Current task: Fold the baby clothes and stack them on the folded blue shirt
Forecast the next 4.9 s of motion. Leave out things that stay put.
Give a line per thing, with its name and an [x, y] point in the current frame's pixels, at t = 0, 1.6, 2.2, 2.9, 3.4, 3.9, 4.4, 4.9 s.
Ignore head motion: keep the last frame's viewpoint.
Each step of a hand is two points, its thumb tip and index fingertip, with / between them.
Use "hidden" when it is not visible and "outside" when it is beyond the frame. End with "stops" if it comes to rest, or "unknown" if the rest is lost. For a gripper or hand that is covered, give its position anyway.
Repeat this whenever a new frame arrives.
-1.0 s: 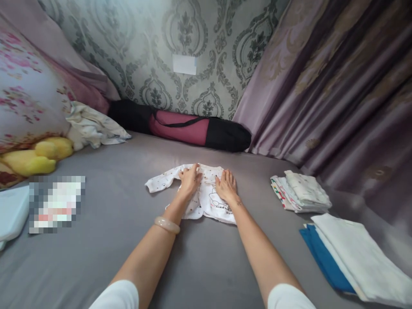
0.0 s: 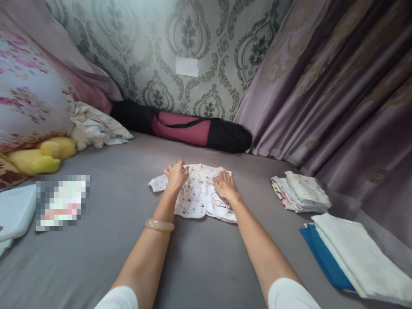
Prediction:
left hand: [187, 167]/[186, 165] [159, 175]/[155, 175] [152, 169]/[147, 166] [164, 158]/[159, 158] [193, 171]/[197, 169] [190, 185]/[196, 176] [190, 187]/[196, 179] [181, 179]/[185, 176]
right hand: [216, 177]/[222, 172] [194, 177]/[198, 169] [183, 174]/[188, 167] [198, 156]/[189, 161] [203, 166]/[203, 167] [217, 172]/[217, 170] [218, 172]/[217, 166] [186, 174]/[188, 167]

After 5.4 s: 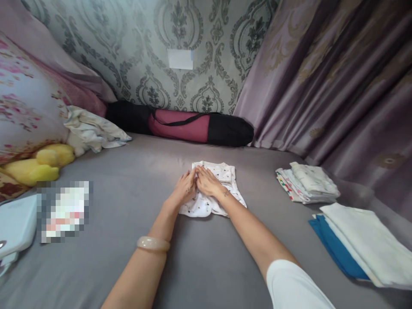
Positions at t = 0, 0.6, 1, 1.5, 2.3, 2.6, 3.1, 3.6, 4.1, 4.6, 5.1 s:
white patterned baby shirt: [212, 189] [212, 189] [212, 189] [212, 189] [215, 193] [215, 194] [216, 194] [219, 200] [223, 224] [215, 201] [216, 200]
left hand: [194, 181]/[196, 168] [198, 184]/[196, 175] [194, 177]/[195, 173] [185, 176]/[187, 170] [180, 193]/[178, 192] [185, 205]/[179, 207] [189, 202]/[190, 199] [184, 214]/[188, 211] [190, 240]/[192, 237] [193, 185]/[191, 189] [189, 186]/[185, 182]
right hand: [197, 179]/[195, 169] [217, 178]/[217, 169] [227, 173]/[230, 161] [212, 175]/[214, 165] [244, 206]/[250, 216] [242, 210]/[244, 213] [247, 217]/[236, 206] [252, 219]/[245, 218] [264, 247]/[258, 248] [240, 187]/[237, 187] [241, 190]/[243, 183]

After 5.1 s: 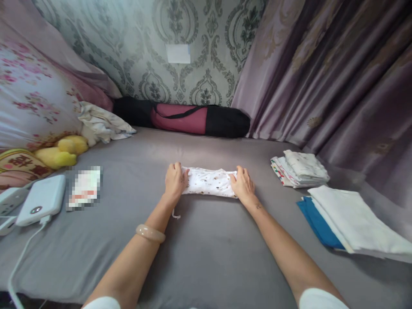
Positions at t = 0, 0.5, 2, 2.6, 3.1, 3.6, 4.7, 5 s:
left hand: [186, 169]/[182, 167] [215, 197]/[209, 181] [203, 183]/[198, 173] [179, 172]/[182, 167] [174, 179]/[176, 179] [174, 180]/[178, 176] [200, 183]/[202, 182] [210, 181]/[209, 175]
right hand: [233, 174]/[236, 168] [209, 173]/[207, 172] [217, 185]/[215, 174] [219, 183]/[220, 172] [195, 180]/[197, 168] [184, 180]/[185, 170] [230, 180]/[235, 181] [229, 177]/[233, 177]

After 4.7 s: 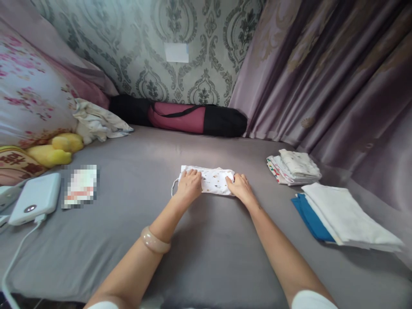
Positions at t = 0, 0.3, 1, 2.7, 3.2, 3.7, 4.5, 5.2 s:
white patterned baby shirt: [207, 180] [207, 180] [208, 177] [193, 178] stops
left hand: [199, 180]/[201, 180] [208, 179]/[208, 174] [206, 176]/[207, 171] [187, 179]/[179, 165] [186, 174]/[184, 176] [182, 172]/[183, 174] [170, 172]/[172, 170] [177, 174]/[182, 170]
right hand: [228, 178]/[233, 179] [227, 175]/[231, 175] [224, 175]/[224, 170] [206, 163]/[204, 156] [194, 174]/[196, 167] [204, 167]/[204, 161] [182, 177]/[183, 166] [207, 168]/[206, 167]

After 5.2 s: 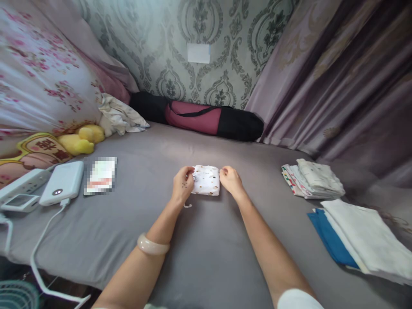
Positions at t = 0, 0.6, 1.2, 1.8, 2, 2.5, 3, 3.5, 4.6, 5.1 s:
white patterned baby shirt: [206, 180] [201, 173] [225, 159] [239, 153] [225, 164] [220, 165] stops
right hand: [221, 172]/[219, 170] [199, 178]/[202, 167] [229, 161]/[229, 157] [241, 165]/[242, 152] [225, 172]/[222, 160] [216, 161]/[219, 152] [214, 158]/[218, 151] [209, 164]/[212, 157] [208, 169]/[211, 159] unknown

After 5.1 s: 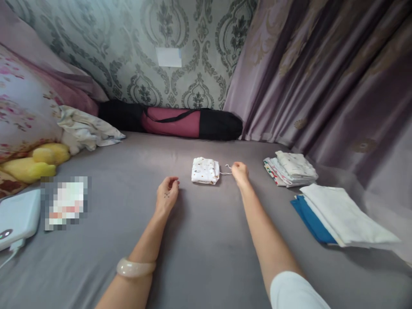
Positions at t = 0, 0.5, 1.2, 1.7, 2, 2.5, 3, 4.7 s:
white patterned baby shirt: [205, 171] [206, 171] [205, 171] [204, 171] [203, 171] [205, 180] [208, 199] hidden
left hand: [177, 181]/[178, 179] [178, 181]/[179, 179] [179, 181]/[180, 179] [180, 181]/[180, 179] [182, 180]/[181, 178] [192, 177]/[197, 176] [208, 197]/[205, 190] [207, 204]/[200, 192]

